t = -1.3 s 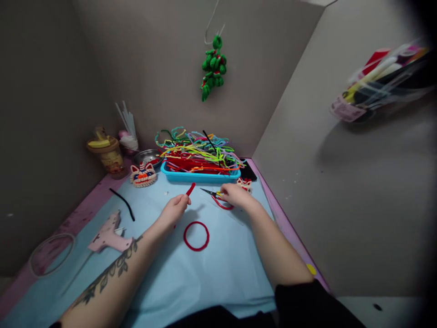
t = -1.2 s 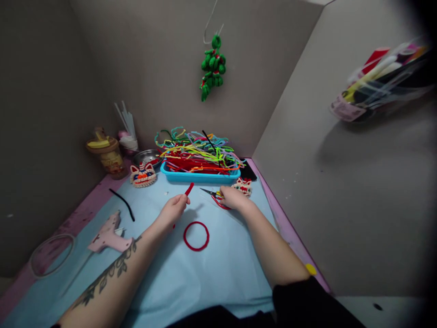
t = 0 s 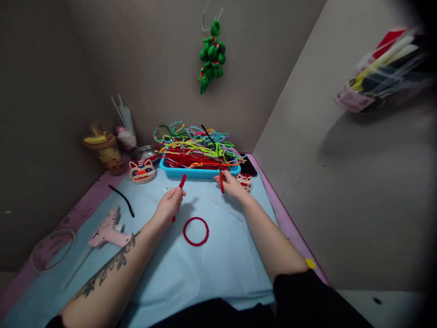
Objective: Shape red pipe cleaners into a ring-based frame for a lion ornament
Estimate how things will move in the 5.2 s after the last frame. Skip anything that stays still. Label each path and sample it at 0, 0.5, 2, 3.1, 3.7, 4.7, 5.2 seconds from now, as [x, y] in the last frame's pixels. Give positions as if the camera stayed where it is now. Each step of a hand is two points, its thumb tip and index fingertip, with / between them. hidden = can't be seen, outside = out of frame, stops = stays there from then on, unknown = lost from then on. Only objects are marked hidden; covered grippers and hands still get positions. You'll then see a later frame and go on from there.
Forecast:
red and yellow scissors: [221, 179] [213, 184] [197, 199] [197, 198] [198, 197] [199, 191] [198, 165]
bunch of red pipe cleaners: [180, 190] [181, 192] [176, 186] [178, 186] [181, 187] [178, 182] [172, 175]
right hand: [216, 181]/[218, 181] [210, 183]/[212, 183] [210, 193]/[190, 208] [210, 192]/[190, 208] [212, 191]/[192, 206] [201, 177]/[197, 197] [200, 151]/[195, 165]

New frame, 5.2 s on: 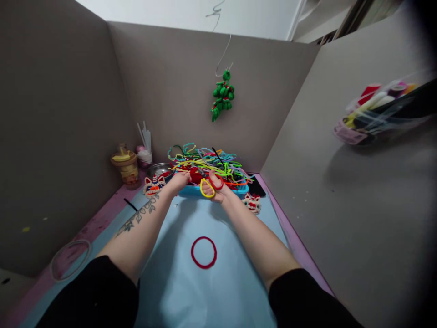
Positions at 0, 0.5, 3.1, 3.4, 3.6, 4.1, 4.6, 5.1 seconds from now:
red and yellow scissors: [208, 183] [218, 183] hidden hidden [208, 212] [207, 215] [209, 218] [208, 214]
bunch of red pipe cleaners: [184, 191] [179, 185] [181, 202] [182, 205] [183, 208] [182, 210] [180, 213] [185, 198]
right hand: [211, 170]/[206, 183] [222, 168]/[215, 184] unknown

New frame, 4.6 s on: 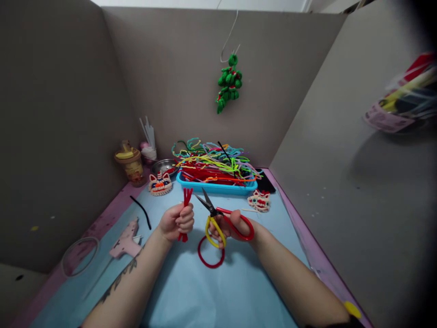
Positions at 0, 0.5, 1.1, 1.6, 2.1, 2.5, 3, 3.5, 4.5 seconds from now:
red and yellow scissors: [216, 217] [215, 213] [214, 212] [215, 211] [218, 205] [220, 182] [225, 176] [226, 185] [237, 208]
bunch of red pipe cleaners: [185, 211] [190, 195] [191, 196] [194, 198] [197, 195] [197, 173] [199, 171] [181, 187] [182, 205]
left hand: [188, 204]/[181, 215] [188, 199]/[190, 204] [190, 202]/[190, 204] [192, 204]/[192, 207] [194, 202]/[193, 208] [196, 177]/[195, 181] [196, 172]/[195, 177] [179, 188]/[183, 195] [184, 197]/[185, 203]
right hand: [239, 211]/[212, 231] [234, 208]/[211, 225] [230, 205]/[210, 223] [231, 199]/[210, 222] [231, 190]/[217, 216] [220, 168]/[218, 182] [221, 160]/[222, 175] [222, 184]/[228, 178] [236, 210]/[242, 209]

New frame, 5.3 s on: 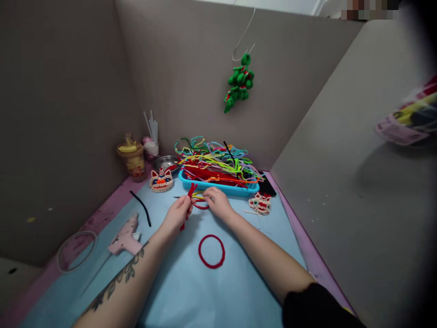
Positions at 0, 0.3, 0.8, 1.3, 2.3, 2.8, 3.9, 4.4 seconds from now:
bunch of red pipe cleaners: [188, 200] [207, 205] [217, 214] [195, 198] [180, 204] [193, 205] [212, 220] [213, 221]
thin silver wire: hidden [252, 212] [252, 212] [240, 215] [220, 219] [207, 201] hidden hidden
left hand: [192, 195]/[195, 203] [206, 210]/[207, 216] [213, 222]/[210, 227] [197, 202]/[197, 208] [182, 194]/[185, 197] [200, 201]/[202, 205] [218, 217]/[210, 216] [213, 214]/[208, 210]
right hand: [205, 197]/[201, 197] [218, 211]/[218, 203] [223, 215]/[220, 203] [234, 216]/[237, 215] [227, 216]/[227, 216] [213, 201]/[214, 204] [214, 210]/[216, 212] [216, 210]/[216, 203]

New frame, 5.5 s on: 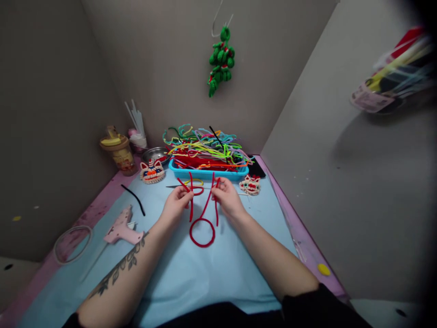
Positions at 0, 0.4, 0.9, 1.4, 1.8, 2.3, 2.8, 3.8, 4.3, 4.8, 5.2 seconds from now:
bunch of red pipe cleaners: [190, 194] [198, 198] [203, 197] [201, 196] [203, 200] [207, 196] stops
short red pipe cleaner pieces: [213, 196] [228, 191] stops
left hand: [196, 193]/[191, 193] [204, 199]/[198, 201] [203, 200]/[199, 199] [203, 200]/[201, 197] [204, 203]/[200, 196] [201, 199]/[200, 195] [203, 204]/[202, 204] [200, 200]/[200, 198] [202, 205]/[202, 200] [202, 204]/[203, 201] [190, 192]/[190, 191]
right hand: [211, 190]/[215, 182] [208, 194]/[210, 195] [209, 193]/[211, 194] [202, 202]/[204, 197] [201, 205]/[204, 201] [205, 199]/[208, 198] [202, 202]/[206, 200] [205, 200]/[208, 200] stops

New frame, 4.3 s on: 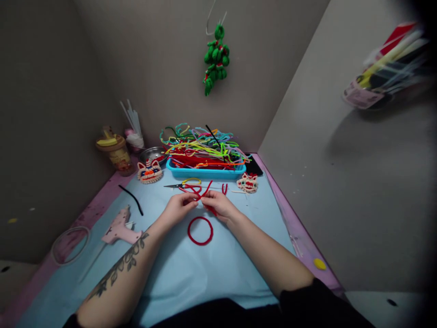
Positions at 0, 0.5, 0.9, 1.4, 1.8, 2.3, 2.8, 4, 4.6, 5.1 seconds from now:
bunch of red pipe cleaners: [202, 197] [202, 196] [204, 196] [199, 200] [199, 200] [198, 198] [199, 199] [208, 190] stops
left hand: [200, 203]/[200, 199] [200, 203]/[200, 199] [187, 191]/[188, 190] [200, 203]/[198, 204] [201, 203]/[197, 208] [198, 199]/[194, 205] [199, 199]/[198, 202] [194, 197]/[192, 200] stops
right hand: [200, 199]/[202, 199] [200, 198]/[203, 198] [202, 197]/[205, 198] [197, 201]/[202, 202] [198, 203]/[203, 205] [196, 205]/[200, 201] [198, 202]/[200, 202] [209, 190]/[211, 193] stops

